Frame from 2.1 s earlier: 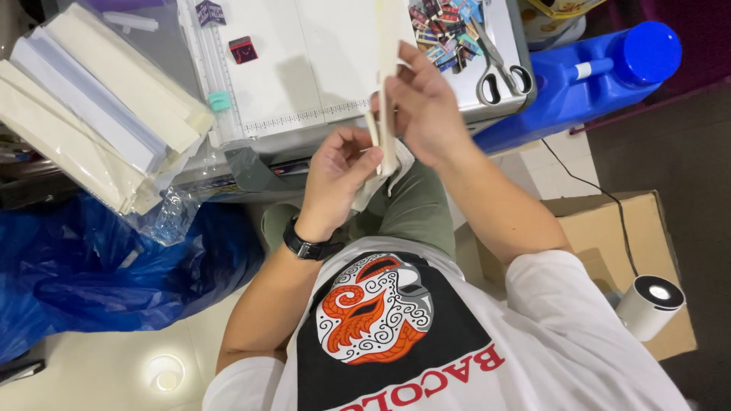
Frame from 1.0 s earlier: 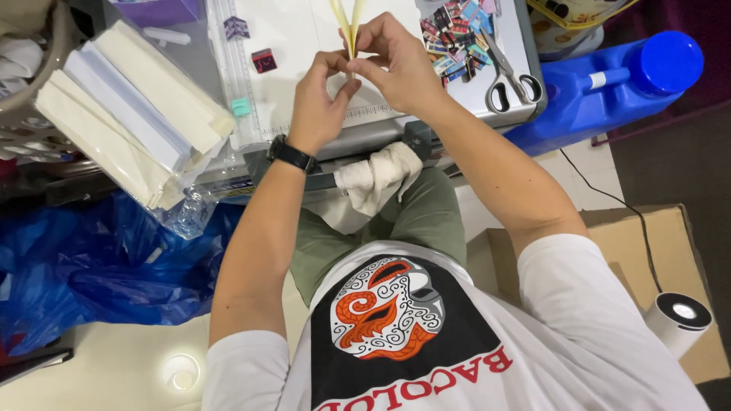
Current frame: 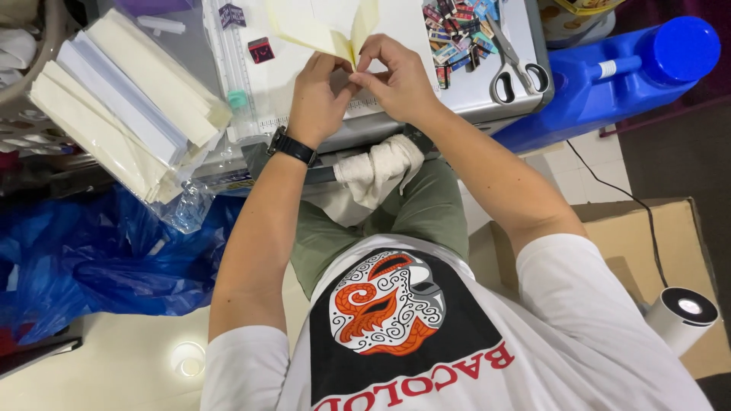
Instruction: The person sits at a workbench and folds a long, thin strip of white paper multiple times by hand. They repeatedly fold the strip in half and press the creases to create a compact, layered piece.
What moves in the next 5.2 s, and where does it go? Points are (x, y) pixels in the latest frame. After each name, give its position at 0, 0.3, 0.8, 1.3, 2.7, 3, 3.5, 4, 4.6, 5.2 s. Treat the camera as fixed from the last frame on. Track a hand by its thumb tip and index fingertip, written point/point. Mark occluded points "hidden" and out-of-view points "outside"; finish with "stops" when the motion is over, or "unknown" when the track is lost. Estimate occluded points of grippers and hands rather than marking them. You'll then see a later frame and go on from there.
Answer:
bunch of cream paper strips: (346, 43) (331, 49) (367, 33) (372, 37) (346, 76) (329, 82) (327, 81) (333, 78) (350, 44) (355, 44)
left hand: (355, 81)/(349, 70) (354, 81)/(351, 74) (356, 83)/(351, 73) (362, 86)/(352, 75) (374, 150)/(348, 135) (369, 168)/(340, 145) (364, 175)/(337, 147) (368, 168)/(340, 138) (360, 89)/(350, 66) (350, 65)/(348, 59)
right hand: (353, 73)/(362, 70) (355, 75)/(363, 72) (357, 73)/(369, 65) (357, 78)/(368, 69) (347, 127)/(370, 117) (339, 141)/(369, 132) (334, 147)/(366, 136) (341, 149)/(366, 138) (347, 80)/(358, 73) (361, 59)/(363, 44)

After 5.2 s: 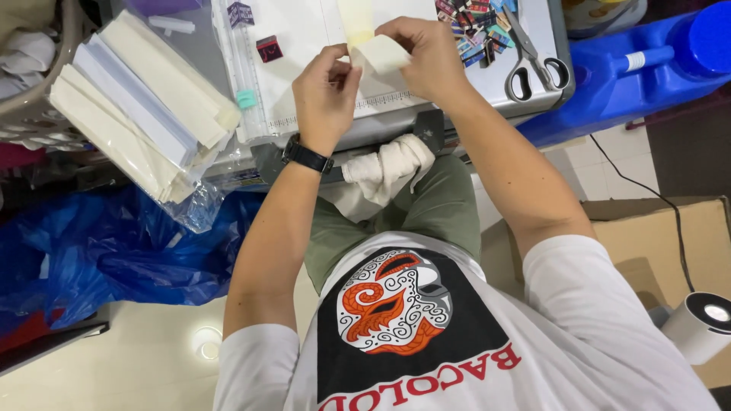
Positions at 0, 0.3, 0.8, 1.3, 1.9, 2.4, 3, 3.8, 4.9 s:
bunch of cream paper strips: (363, 43) (355, 36) (374, 64) (386, 83) (356, 34) (363, 49) (354, 35) (358, 49) (350, 43)
left hand: (358, 65)/(356, 60) (358, 70)/(354, 70) (353, 73)/(356, 69) (358, 77)/(358, 72) (361, 72)/(353, 75) (344, 81)/(352, 72) (347, 83)/(352, 74) (343, 82)/(350, 79) (341, 91)/(342, 95)
right hand: (370, 59)/(371, 44) (373, 51)/(375, 52) (373, 58)/(369, 59) (372, 55)/(366, 57) (367, 64)/(369, 56) (356, 71)/(372, 32) (352, 77)/(365, 38) (344, 75)/(354, 78) (342, 75)/(361, 67)

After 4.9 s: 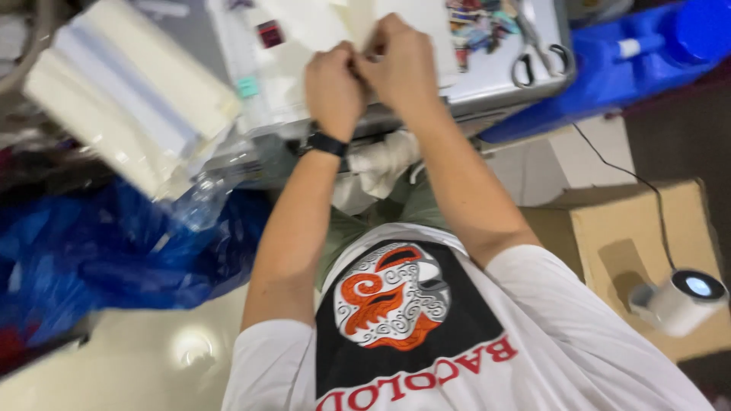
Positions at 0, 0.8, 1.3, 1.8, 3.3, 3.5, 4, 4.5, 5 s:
bunch of cream paper strips: (358, 21) (348, 16) (434, 36) (443, 53) (379, 44) (378, 44) (362, 50) (353, 39) (359, 46)
left hand: (348, 72)/(349, 77) (373, 30)/(358, 52) (382, 60)/(386, 65) (392, 94)/(398, 100) (384, 146)/(355, 112) (381, 148)/(352, 112) (382, 141)/(352, 110) (372, 125)/(343, 103) (370, 129)/(334, 83)
right hand: (350, 55)/(369, 47) (356, 48)/(368, 36) (401, 58)/(395, 34) (413, 94)/(401, 58) (362, 135)/(366, 88) (359, 133)/(365, 95) (360, 109)/(340, 34) (348, 110)/(333, 28) (359, 90)/(340, 10)

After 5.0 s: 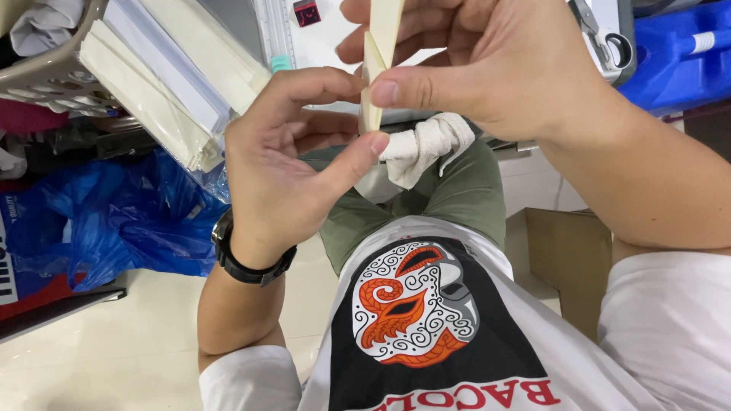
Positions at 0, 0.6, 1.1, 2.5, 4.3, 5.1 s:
bunch of cream paper strips: (377, 57) (382, 59) (387, 60) (369, 70) (400, 52) (404, 64)
left hand: (383, 138)/(350, 92) (381, 144)/(350, 97) (373, 149)/(339, 104) (371, 128)/(346, 95) (386, 105)/(358, 65) (385, 115)/(370, 73)
right hand: (374, 100)/(360, 21) (393, 86)/(377, 26) (394, 89)/(388, 19) (402, 38)/outside (432, 12)/(428, 5) (426, 42)/(414, 15)

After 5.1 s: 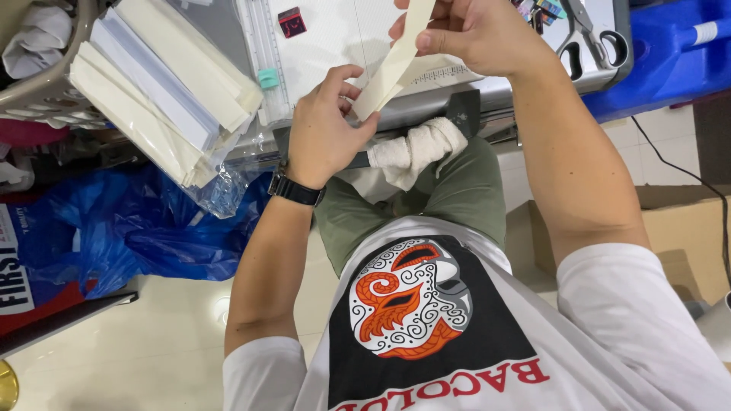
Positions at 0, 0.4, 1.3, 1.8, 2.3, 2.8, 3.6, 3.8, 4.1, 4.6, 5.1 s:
bunch of cream paper strips: (394, 63) (387, 67) (362, 65) (370, 62) (364, 61) (363, 102) (378, 62) (385, 69) (376, 58) (368, 26) (373, 20)
single cream paper strip: hidden hidden (406, 49) (399, 36) (439, 31) (396, 49) hidden hidden hidden hidden hidden
left hand: (377, 116)/(360, 73) (376, 113)/(361, 72) (365, 96)/(353, 93) (372, 104)/(359, 102) (369, 106)/(357, 103) (378, 115)/(347, 81) (378, 105)/(364, 79) (382, 115)/(374, 88) (382, 111)/(373, 86) (380, 80)/(376, 54) (386, 77)/(379, 46)
right hand: (415, 40)/(401, 13) (405, 45)/(392, 19) (393, 76)/(384, 78) (394, 43)/(409, 53) (472, 7)/(486, 7) (402, 49)/(412, 38) (397, 97)/(413, 83) (378, 95)/(389, 93) (368, 86)/(385, 81) (364, 59)/(386, 42) (371, 53)/(393, 41)

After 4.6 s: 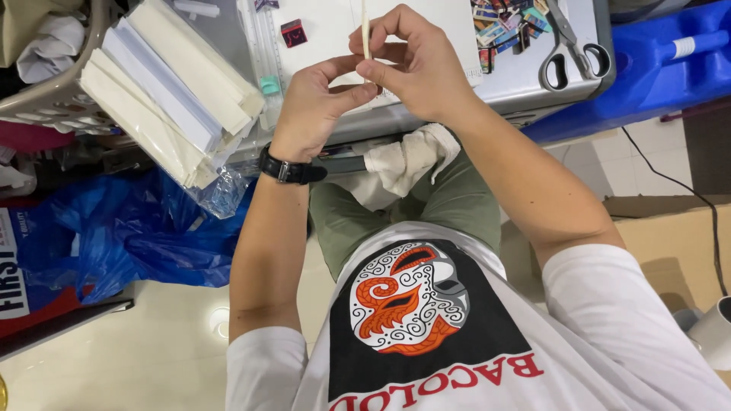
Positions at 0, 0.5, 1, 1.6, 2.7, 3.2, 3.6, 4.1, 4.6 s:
bunch of cream paper strips: (365, 37) (370, 32) (373, 41) (371, 29) (380, 52) (393, 71) (392, 78) stops
left hand: (376, 88)/(373, 64) (383, 85)/(376, 57) (382, 91)/(372, 64) (384, 76)/(378, 53) (396, 80)/(379, 75) (395, 111)/(385, 89) (393, 154)/(359, 62) (391, 160)/(353, 58) (386, 162)/(351, 63)
right hand: (361, 67)/(382, 51) (368, 62)/(388, 51) (369, 56)/(387, 48) (367, 47)/(384, 30) (375, 46)/(393, 45) (395, 68)/(401, 61) (392, 95)/(403, 76) (385, 99)/(402, 84) (386, 97)/(407, 82)

